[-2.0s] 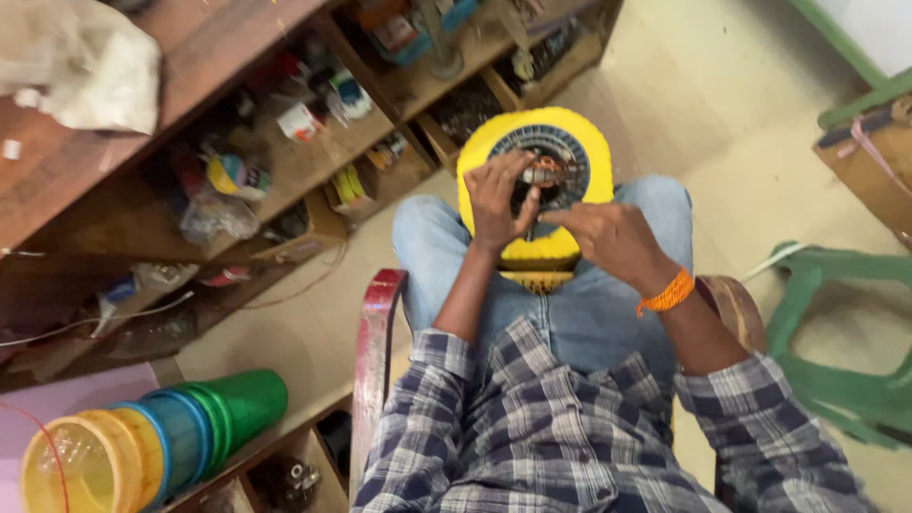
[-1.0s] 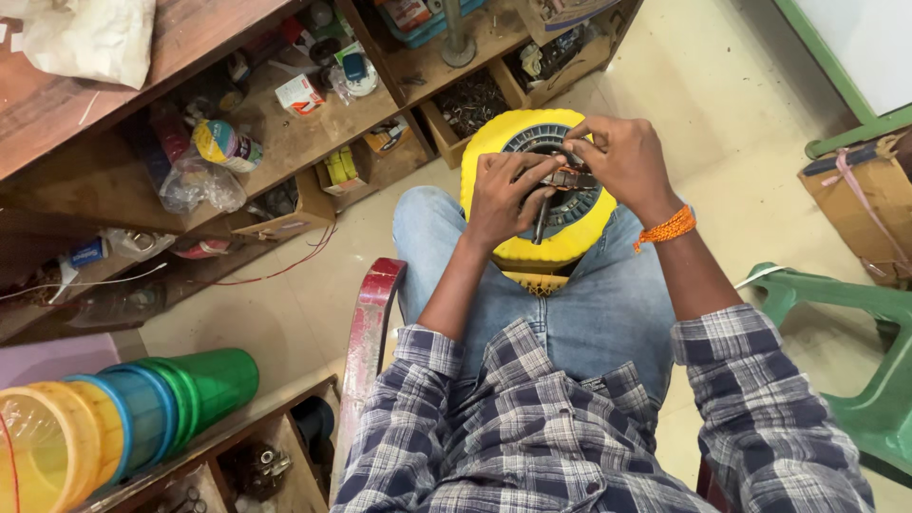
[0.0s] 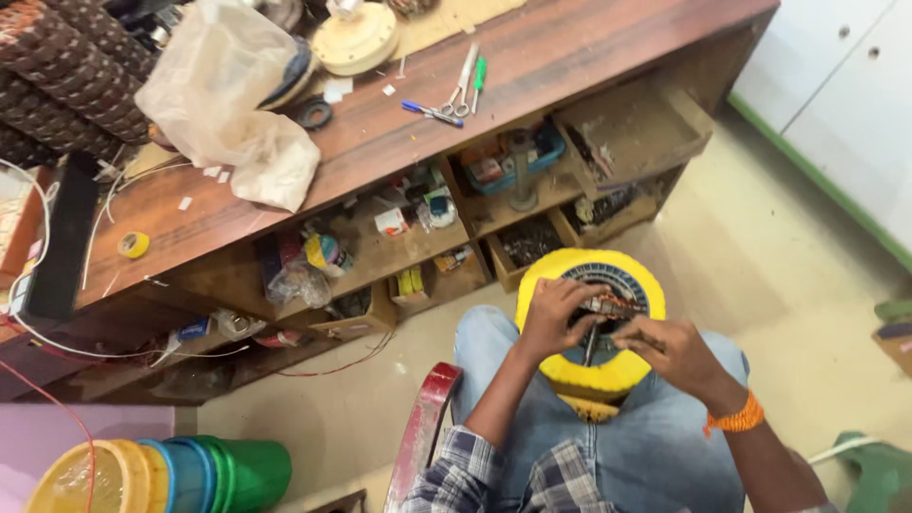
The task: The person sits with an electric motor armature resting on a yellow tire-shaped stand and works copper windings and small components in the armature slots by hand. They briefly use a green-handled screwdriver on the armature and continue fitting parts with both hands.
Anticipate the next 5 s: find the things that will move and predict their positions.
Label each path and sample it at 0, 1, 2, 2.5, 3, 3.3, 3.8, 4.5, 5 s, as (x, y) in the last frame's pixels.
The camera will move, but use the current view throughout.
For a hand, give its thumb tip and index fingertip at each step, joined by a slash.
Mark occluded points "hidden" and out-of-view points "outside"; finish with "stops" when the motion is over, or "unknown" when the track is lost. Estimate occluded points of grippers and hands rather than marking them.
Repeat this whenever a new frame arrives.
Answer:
thin dark winding tool: (644, 341) hidden (652, 289) (653, 279) (663, 295) (659, 332) (633, 369) (665, 330) (654, 296)
left hand: (601, 320)/(604, 289) (613, 322)/(618, 300) (607, 328)/(611, 303) (607, 328)/(611, 299) (608, 336)/(619, 305) (600, 334)/(615, 306) (594, 338)/(616, 312) (604, 333)/(596, 336) (604, 327)/(597, 331)
right hand: (623, 344)/(621, 336) (625, 269)/(632, 267) (626, 286)/(626, 282) (624, 273)/(630, 270) (635, 295)/(639, 292) (633, 330)/(641, 325) (616, 357)/(619, 355) (638, 324)/(641, 319) (626, 295)/(626, 294)

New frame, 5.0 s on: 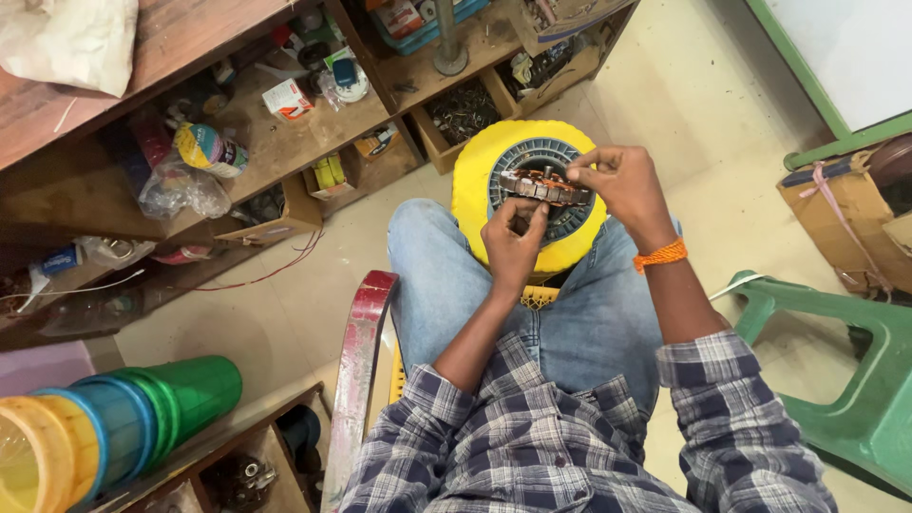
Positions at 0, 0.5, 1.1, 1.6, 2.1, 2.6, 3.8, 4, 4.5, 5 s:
thin dark winding tool: (597, 167) hidden hidden (604, 221) (598, 161) (621, 196) (589, 163) (596, 163) (604, 205) (591, 245)
left hand: (544, 205)/(537, 210) (559, 212)/(564, 164) (550, 217)/(563, 202) (551, 214)/(541, 217) (547, 203)/(542, 206) (564, 215)/(566, 164) (550, 203)/(544, 207) (551, 207)/(541, 197) (560, 216)/(562, 175) (553, 224)/(562, 217)
right hand: (568, 169)/(568, 167) (596, 189)/(595, 189) (561, 224)/(571, 219) (575, 215)/(583, 209) (562, 165)/(562, 160) (587, 200)/(589, 197) (563, 167)/(567, 164) (566, 167)/(566, 167) (575, 208)/(580, 204) (568, 239)/(576, 232)

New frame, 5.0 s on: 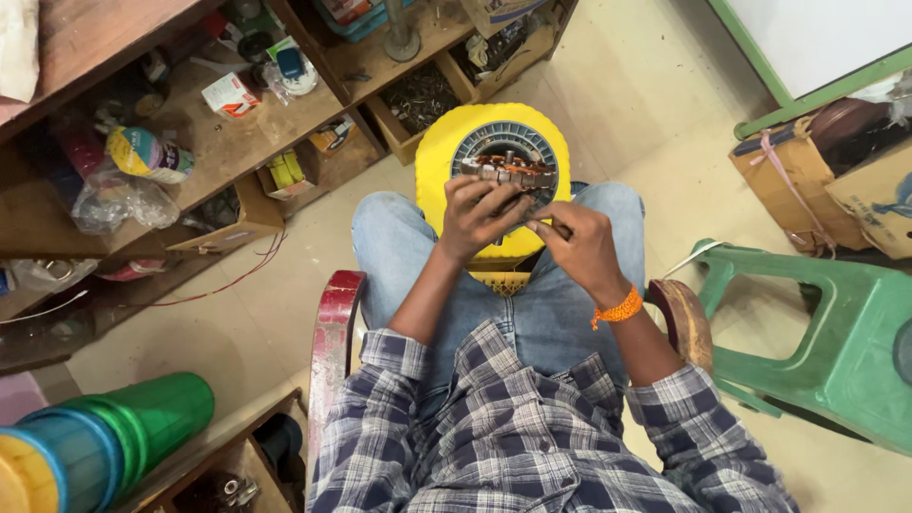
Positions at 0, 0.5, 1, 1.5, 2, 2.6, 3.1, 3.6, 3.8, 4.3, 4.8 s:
thin dark winding tool: (557, 227) (547, 150) (587, 174) (556, 213) (583, 212) (571, 142) (571, 198) (566, 226) (592, 205) (555, 142) (593, 175)
left hand: (519, 208)/(526, 200) (513, 187)/(508, 195) (514, 188)/(509, 193) (518, 194)/(513, 191) (520, 201)/(515, 194) (517, 182)/(512, 185) (512, 191)/(509, 195) (534, 214)/(532, 203) (526, 203)/(522, 195) (519, 187)/(519, 187) (532, 207)/(526, 169)
right hand: (534, 223)/(541, 215) (521, 150)/(524, 145) (553, 178)/(556, 177) (535, 209)/(539, 203) (553, 208)/(555, 203) (535, 145)/(535, 141) (541, 196)/(545, 188) (544, 223)/(549, 214) (560, 204)/(567, 196) (529, 146)/(531, 143) (562, 181)/(563, 177)

